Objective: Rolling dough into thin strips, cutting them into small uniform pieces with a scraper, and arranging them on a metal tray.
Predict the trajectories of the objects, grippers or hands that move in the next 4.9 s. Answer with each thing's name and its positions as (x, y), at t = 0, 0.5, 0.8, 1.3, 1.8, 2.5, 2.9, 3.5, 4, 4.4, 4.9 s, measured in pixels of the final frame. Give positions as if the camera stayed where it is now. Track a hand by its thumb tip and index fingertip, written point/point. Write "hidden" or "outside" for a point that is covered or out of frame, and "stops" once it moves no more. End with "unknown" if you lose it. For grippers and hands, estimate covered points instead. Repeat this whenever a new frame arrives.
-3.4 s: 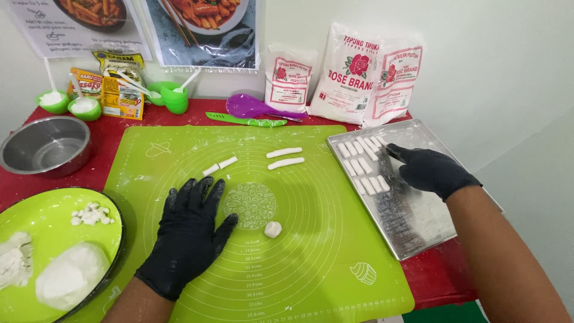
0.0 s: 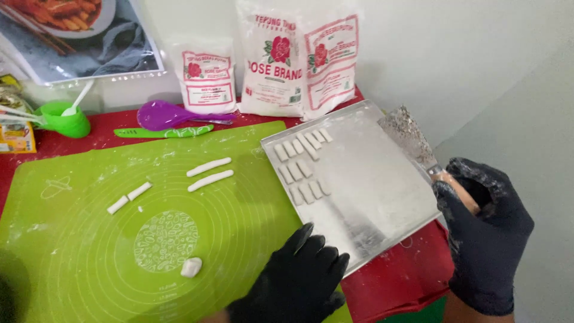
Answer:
metal scraper with wooden handle: (430, 166) (432, 160) (371, 126) (342, 129) (337, 134) (333, 136) (336, 135) (328, 141) (326, 141) (332, 138) (333, 137)
square metal tray: (356, 187) (352, 193) (350, 198) (345, 206) stops
right hand: (440, 184)/(460, 169) (440, 163)/(463, 149) (366, 121)/(372, 115) (343, 119)/(349, 115) (336, 126)/(342, 120) (331, 129)/(339, 123) (334, 127)/(342, 123) (326, 132)/(333, 125) (324, 133)/(330, 129) (331, 128)/(339, 126) (332, 130)/(337, 123)

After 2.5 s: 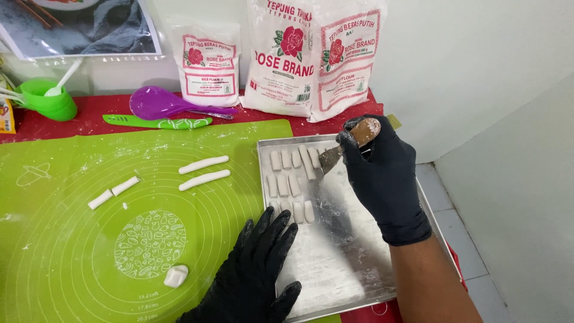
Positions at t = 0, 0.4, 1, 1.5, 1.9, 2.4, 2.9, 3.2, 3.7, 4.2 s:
metal scraper with wooden handle: (346, 144) (349, 144) (340, 149) (338, 150) (344, 147) (346, 146) (343, 147) (353, 141) (361, 137) (355, 138)
right hand: (344, 136)/(354, 131) (348, 135)/(358, 131) (339, 139)/(347, 133) (336, 141)/(343, 136) (345, 136)/(354, 135) (345, 138)/(352, 131) (341, 137)/(349, 131) (353, 132)/(360, 129) (364, 126)/(370, 125) (357, 126)/(363, 125)

